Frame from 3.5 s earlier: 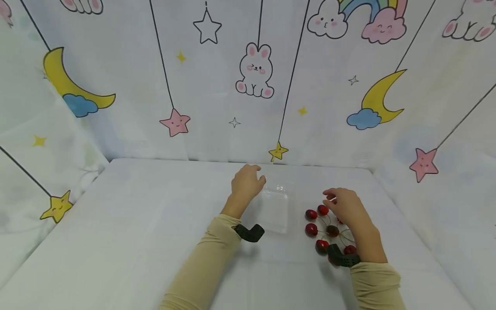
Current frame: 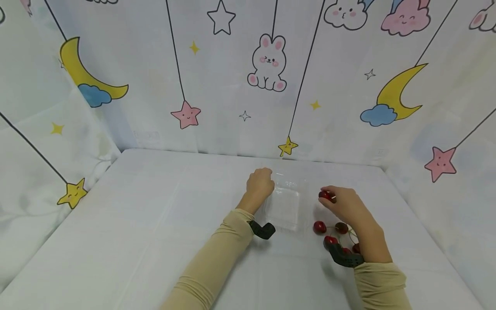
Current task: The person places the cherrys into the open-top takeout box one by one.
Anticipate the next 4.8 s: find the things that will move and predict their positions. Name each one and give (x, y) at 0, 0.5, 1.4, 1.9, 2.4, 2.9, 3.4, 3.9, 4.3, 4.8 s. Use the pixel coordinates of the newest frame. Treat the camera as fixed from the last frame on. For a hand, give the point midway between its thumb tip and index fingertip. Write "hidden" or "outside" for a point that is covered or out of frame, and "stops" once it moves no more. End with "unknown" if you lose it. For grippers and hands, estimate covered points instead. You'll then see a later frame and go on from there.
pair of red cherries joined by stems: (327, 195) (331, 195) (330, 194) (330, 190) (325, 182) (328, 180) (323, 179) stops
right hand: (322, 198) (327, 193) (327, 196) (327, 192) (324, 190) (326, 181) (324, 180) (327, 182) (330, 175) (325, 180)

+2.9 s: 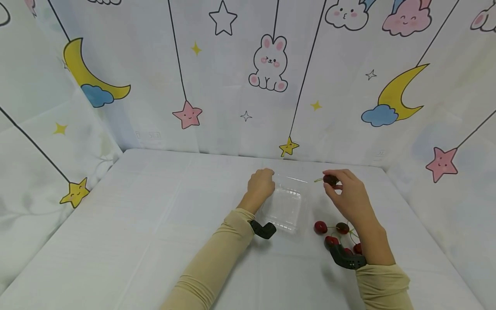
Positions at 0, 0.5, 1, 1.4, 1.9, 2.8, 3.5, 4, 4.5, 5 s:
pair of red cherries joined by stems: (329, 180) (324, 179) (321, 179) (325, 176) (324, 180) (323, 179) (321, 180) (318, 181) (317, 181) (311, 184)
right hand: (327, 181) (325, 180) (328, 182) (331, 175) (326, 180) (329, 182) (325, 181) (321, 187) (320, 188) (316, 188)

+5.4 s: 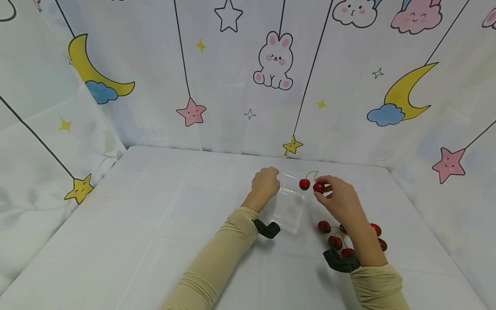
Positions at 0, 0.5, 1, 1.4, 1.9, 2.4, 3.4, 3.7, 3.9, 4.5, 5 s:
pair of red cherries joined by stems: (312, 185) (310, 186) (307, 188) (305, 193) (301, 196) (297, 199) (290, 212) stops
right hand: (318, 188) (317, 188) (316, 189) (314, 192) (309, 195) (306, 197) (330, 202) (328, 214) (328, 219) (325, 228) (325, 229)

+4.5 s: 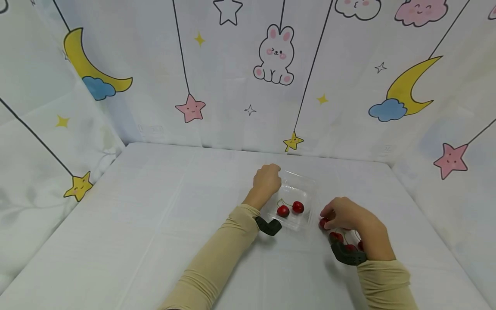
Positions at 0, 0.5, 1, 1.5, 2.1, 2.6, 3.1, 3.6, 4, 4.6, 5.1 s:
single dark red cherry: (324, 224) (324, 224) (323, 211) (323, 204) (325, 199) (324, 194) (320, 190) (317, 189) (318, 186) (317, 186) (315, 189)
right hand: (326, 225) (326, 226) (323, 214) (323, 206) (325, 202) (325, 197) (320, 190) (319, 190) (321, 188) (319, 189) (316, 191)

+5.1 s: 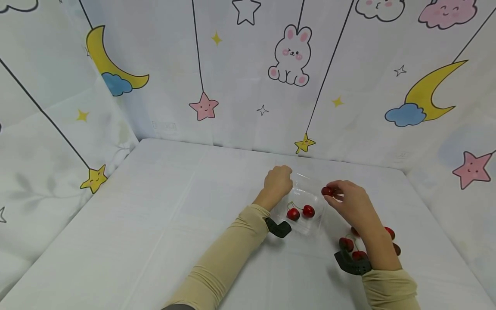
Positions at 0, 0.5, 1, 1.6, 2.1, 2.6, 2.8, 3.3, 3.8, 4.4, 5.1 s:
single dark red cherry: (327, 192) (325, 194) (322, 194) (321, 195) (319, 196) (318, 198) (318, 198) (313, 200) (311, 202) (308, 205) (306, 207)
right hand: (328, 194) (326, 195) (324, 196) (324, 197) (322, 198) (321, 200) (320, 200) (316, 203) (313, 205) (309, 208) (307, 208)

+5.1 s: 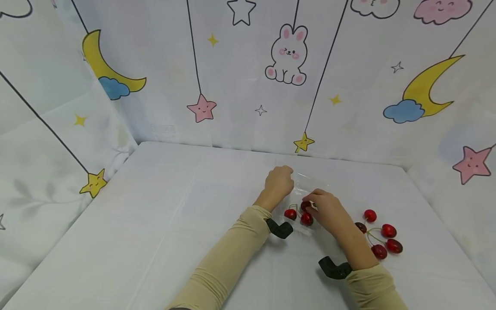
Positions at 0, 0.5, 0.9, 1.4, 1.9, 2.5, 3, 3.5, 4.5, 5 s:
pair of red cherries joined by stems: (379, 223) (379, 223) (379, 223) (379, 223) (379, 223) (379, 223) (380, 223) (381, 223) (375, 214) (370, 210)
right hand: (307, 208) (318, 199) (350, 190) (369, 197) (377, 210) (375, 216) (371, 215) (371, 215) (369, 203) (365, 201)

